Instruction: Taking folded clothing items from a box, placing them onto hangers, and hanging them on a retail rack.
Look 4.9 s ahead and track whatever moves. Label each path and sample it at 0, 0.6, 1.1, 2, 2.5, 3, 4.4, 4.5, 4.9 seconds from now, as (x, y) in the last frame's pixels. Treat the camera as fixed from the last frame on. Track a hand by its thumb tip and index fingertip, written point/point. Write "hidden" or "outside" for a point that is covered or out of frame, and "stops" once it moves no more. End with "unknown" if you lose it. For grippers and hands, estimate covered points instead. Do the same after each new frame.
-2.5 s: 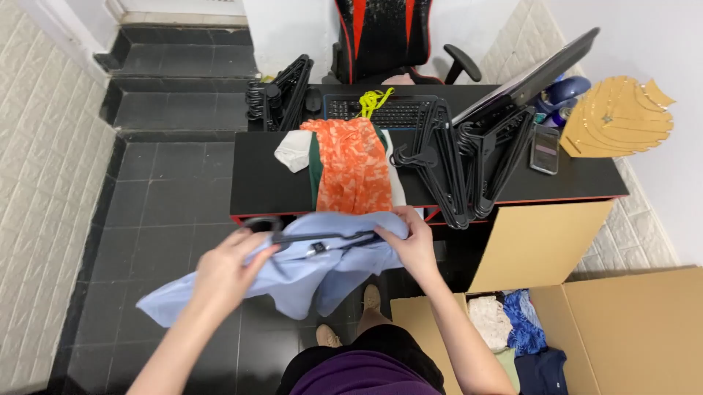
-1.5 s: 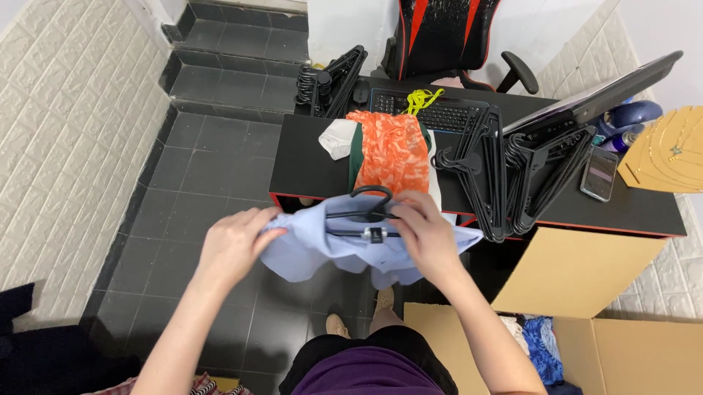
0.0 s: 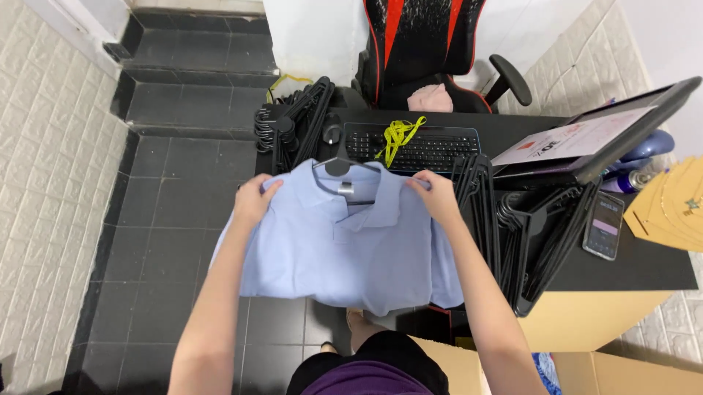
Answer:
light blue polo shirt: (341, 244) (344, 252) (345, 252) (344, 252) (344, 254) (342, 250) (252, 334) (248, 332) (267, 325)
black plastic hanger: (338, 168) (339, 173) (339, 173) (339, 173) (339, 173) (339, 173) (196, 349) (196, 347) (202, 319)
orange patterned top: (323, 154) (323, 154) (323, 154) (323, 154) (323, 154) (323, 154) (349, 257) (343, 258) (366, 272)
dark green garment: (368, 162) (368, 162) (368, 162) (368, 162) (368, 162) (368, 162) (371, 199) (366, 197) (377, 208)
off-white garment: (301, 211) (301, 211) (301, 211) (301, 211) (301, 211) (301, 211) (301, 211) (301, 211) (325, 239)
left hand: (281, 181)/(275, 182) (339, 199)/(337, 192) (341, 193)/(342, 190) (344, 204)/(341, 196) (342, 198)/(346, 188) (345, 197)/(336, 186) (146, 342)/(130, 365) (145, 342)/(129, 365) (151, 318)/(136, 328)
right hand: (408, 182)/(411, 182) (355, 212)/(350, 195) (343, 200)/(344, 196) (348, 196)/(347, 189) (349, 198)/(347, 192) (367, 182)/(378, 167) (339, 245)/(383, 215) (336, 243)/(374, 218) (395, 261)/(430, 233)

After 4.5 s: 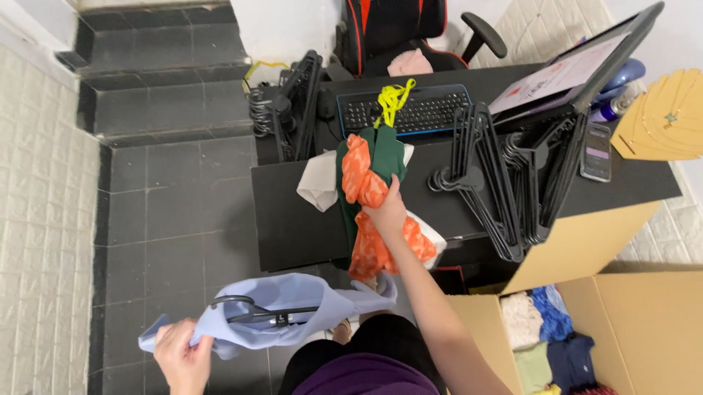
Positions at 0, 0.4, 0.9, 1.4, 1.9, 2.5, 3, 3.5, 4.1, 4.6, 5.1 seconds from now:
light blue polo shirt: (291, 305) (310, 299) (346, 209) (357, 186) (353, 186) (377, 196) stops
black plastic hanger: (259, 316) (259, 289) (300, 138) (336, 125) (335, 132) stops
orange patterned top: (376, 214) (417, 210) (599, 276) (611, 241) (576, 71) (418, 60) (403, 105) (429, 72) (368, 141) (245, 264) (261, 342)
dark green garment: (382, 157) (405, 157) (578, 221) (556, 204) (523, 61) (388, 53) (392, 93) stops
off-white garment: (319, 181) (361, 194) hidden hidden hidden hidden (429, 87) stops
left hand: (207, 322)/(197, 345) (207, 299)/(196, 309) (271, 155)/(260, 159) (317, 135)/(305, 138) (304, 146)/(292, 142) (348, 226)/(353, 217) (371, 227)/(370, 221) (387, 83)/(390, 102) (266, 154)/(264, 144) (201, 264)/(174, 260) (79, 346)/(93, 331)
right hand: (362, 205)/(394, 175) (432, 203)/(461, 170) (483, 201)/(527, 162) (545, 156)/(577, 124) (478, 33)/outside (417, 57)/(423, 26) (412, 105)/(411, 100) (431, 121)/(426, 81) (462, 102)/(452, 84) (244, 297)/(245, 291) (328, 234)/(319, 234)

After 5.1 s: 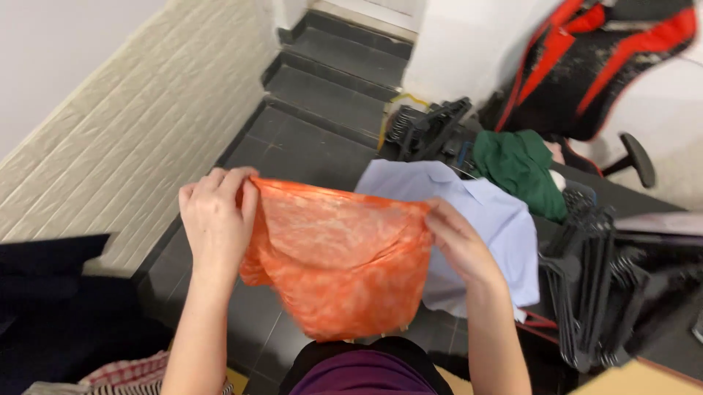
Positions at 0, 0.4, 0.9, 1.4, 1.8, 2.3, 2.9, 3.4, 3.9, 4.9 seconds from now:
orange patterned top: (341, 258) (394, 279) (451, 296) (454, 295) (460, 296) (469, 269) (450, 267) (440, 265) (395, 246) (397, 247)
black plastic hanger: hidden hidden (565, 266) (565, 266) (565, 262) (628, 272) (534, 255) (482, 188) (454, 194) (380, 210)
left hand: (245, 179)/(257, 176) (346, 276)/(350, 264) (387, 261)/(389, 261) (433, 275)/(433, 278) (450, 281)/(450, 286) (453, 227)/(451, 221) (463, 243)/(468, 236) (447, 232)/(436, 234) (410, 210)/(417, 193) (353, 209)/(360, 204)
right hand: (427, 217)/(419, 214) (478, 285)/(477, 270) (537, 323)/(538, 318) (544, 266)/(566, 254) (547, 261)/(564, 245) (626, 273)/(610, 288) (533, 253)/(533, 248) (443, 276)/(444, 271) (441, 238)/(449, 229) (516, 254)/(515, 238)

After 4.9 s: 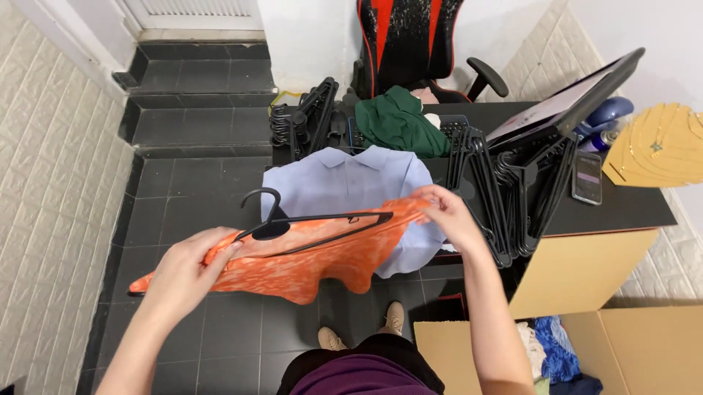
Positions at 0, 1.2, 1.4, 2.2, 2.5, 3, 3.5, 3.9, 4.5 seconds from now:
orange patterned top: (308, 255) (315, 268) (316, 270) (332, 272) (339, 271) (339, 275) (338, 271) (359, 261) (353, 205)
black plastic hanger: (275, 228) (291, 236) (293, 239) (328, 228) (355, 221) (353, 228) (350, 226) (420, 217) (376, 107)
left hand: (239, 244)/(245, 236) (253, 249)/(243, 271) (252, 249)/(240, 271) (275, 252)/(274, 229) (240, 238)/(245, 224) (255, 240)/(248, 232) (277, 248)/(268, 239) (298, 277)/(292, 259) (304, 269)/(299, 267)
right hand: (417, 205)/(411, 192) (393, 244)/(408, 229) (412, 224)/(412, 219) (410, 232)/(401, 226) (442, 224)/(433, 224) (444, 225)/(435, 228) (441, 218)/(438, 218) (486, 231)/(480, 229) (422, 133)/(418, 135)

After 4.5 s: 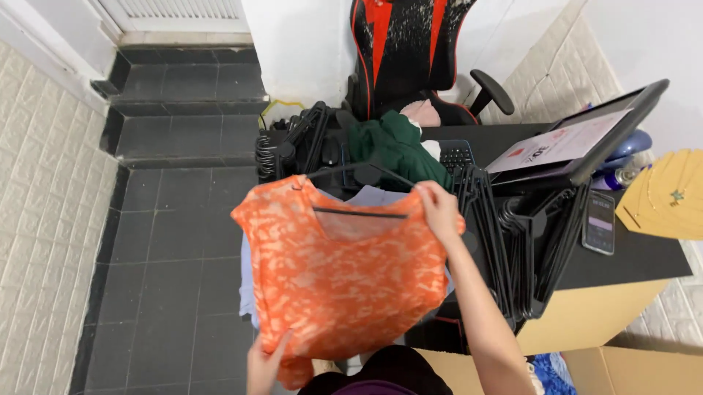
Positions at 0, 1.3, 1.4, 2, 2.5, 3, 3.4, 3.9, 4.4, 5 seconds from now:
orange patterned top: (343, 274) (339, 260) stops
dark green garment: (393, 151) (385, 158) (385, 159) (400, 136) (389, 153) (383, 157) (389, 146) (379, 143) (380, 152) (413, 200)
off-white garment: (429, 149) (429, 149) (429, 149) (429, 149) (421, 158) (420, 158) (421, 155) (426, 154) (411, 164) (411, 164)
black plastic hanger: (367, 177) (338, 196) stops
left hand: (290, 335)/(284, 330) (327, 284)/(327, 283) (327, 282)/(327, 280) (378, 163)/(368, 159) (387, 145)/(377, 145) (359, 136)/(351, 138) (422, 149)/(394, 159) (356, 122)/(356, 124) (369, 142)/(368, 126) (383, 236)/(378, 199)
right hand: (420, 187)/(416, 187) (410, 169)/(407, 172) (414, 164)/(409, 167) (395, 142)/(399, 139) (406, 145)/(413, 149) (431, 139)/(426, 143) (424, 141)/(420, 141) (467, 127)/(464, 136) (394, 167)/(404, 125) (435, 180)/(432, 158)

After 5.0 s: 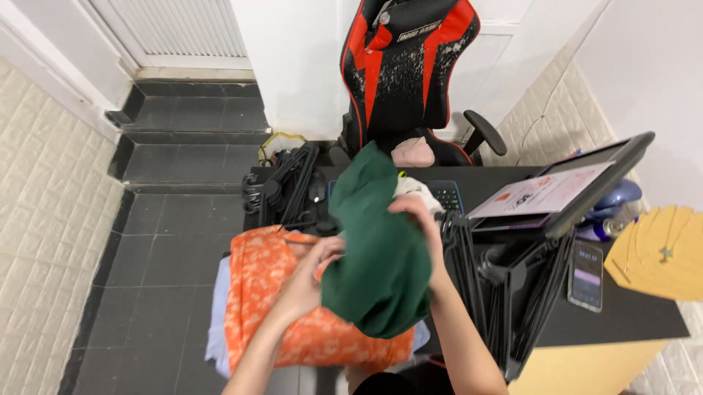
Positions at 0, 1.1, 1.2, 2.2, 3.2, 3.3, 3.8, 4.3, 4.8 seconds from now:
dark green garment: (376, 247) outside outside outside outside outside outside outside outside
black plastic hanger: hidden hidden hidden hidden hidden hidden (530, 296) (530, 283) (563, 307)
left hand: (347, 280)/(343, 242) outside outside outside outside outside outside outside outside/(366, 391)
right hand: (389, 232)/(388, 209) outside outside outside outside outside (478, 346)/(485, 337) (498, 326)/(505, 314) (541, 356)/(543, 342)

